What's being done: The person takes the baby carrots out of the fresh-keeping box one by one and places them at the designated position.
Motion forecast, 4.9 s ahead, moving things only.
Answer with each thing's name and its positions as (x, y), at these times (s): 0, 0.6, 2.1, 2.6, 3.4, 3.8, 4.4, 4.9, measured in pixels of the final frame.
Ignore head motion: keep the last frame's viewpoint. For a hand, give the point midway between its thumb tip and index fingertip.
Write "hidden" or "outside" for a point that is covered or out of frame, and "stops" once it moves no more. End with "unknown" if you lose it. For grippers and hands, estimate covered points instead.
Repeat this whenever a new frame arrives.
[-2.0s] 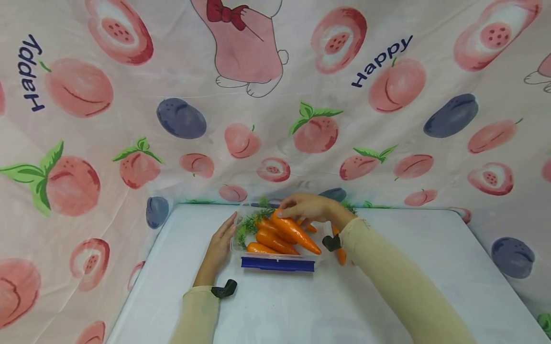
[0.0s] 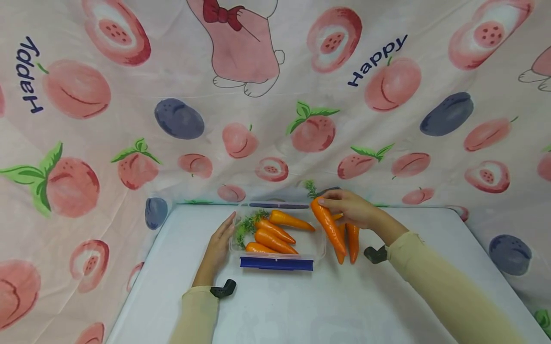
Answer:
orange carrot with green leaves: (329, 227) (341, 225) (369, 228) (372, 231) (372, 235) stops
right hand: (318, 201) (331, 200) (365, 205) (369, 208) (370, 213) stops

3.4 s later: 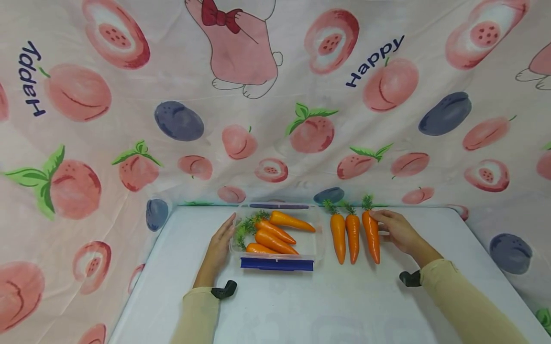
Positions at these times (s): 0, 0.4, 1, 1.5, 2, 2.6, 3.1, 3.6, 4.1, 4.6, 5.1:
right hand: (369, 213) (368, 214) (367, 214) (367, 216) (366, 218) (366, 219) (367, 219) (374, 216) (368, 207) (349, 201) (329, 200)

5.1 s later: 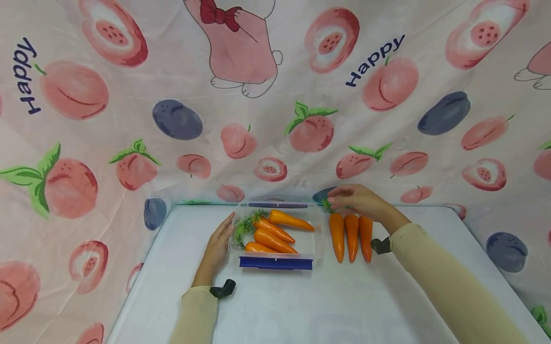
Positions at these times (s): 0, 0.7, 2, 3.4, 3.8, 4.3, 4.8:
yellow-orange carrot with green leaves: (289, 220) (289, 220) (290, 224) (287, 236) (289, 234) (292, 228) (299, 219)
right hand: (329, 199) (299, 201) (277, 213) (277, 226) (278, 222) (281, 213) (292, 201)

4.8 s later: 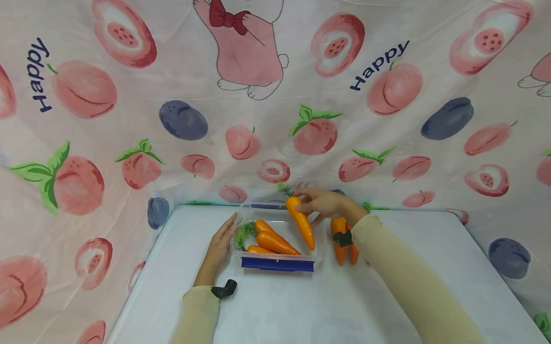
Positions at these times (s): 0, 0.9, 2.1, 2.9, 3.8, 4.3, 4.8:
yellow-orange carrot with green leaves: (301, 221) (350, 221) (388, 239) (385, 246) (382, 246) (381, 237) (381, 237)
right hand: (295, 203) (342, 196) (388, 221) (383, 224) (386, 227) (390, 219) (376, 216)

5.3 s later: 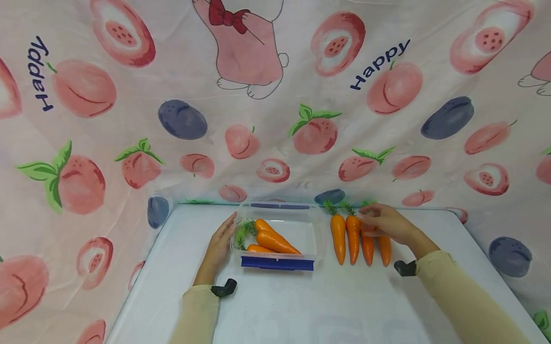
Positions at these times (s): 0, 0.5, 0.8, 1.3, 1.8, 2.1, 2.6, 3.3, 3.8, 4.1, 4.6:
right hand: (359, 214) (337, 214) (324, 215) (308, 213) (282, 219) (274, 221) (269, 226) (268, 229) (268, 228) (270, 231) (272, 231)

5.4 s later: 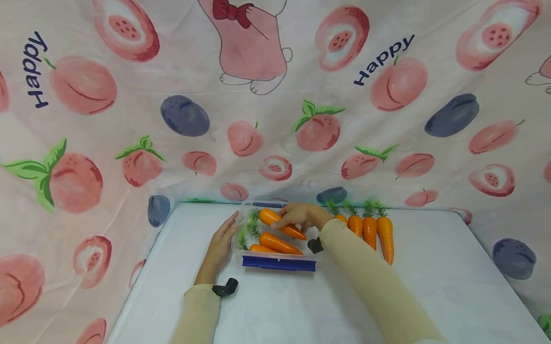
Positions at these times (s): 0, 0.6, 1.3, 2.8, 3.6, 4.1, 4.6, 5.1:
orange carrot with green leaves: (281, 224) (288, 214) (299, 212) (367, 203) (401, 214) (409, 225) (409, 233) (406, 235)
right hand: (275, 224) (280, 215) (292, 212) (358, 199) (395, 206) (408, 217) (410, 225) (407, 228)

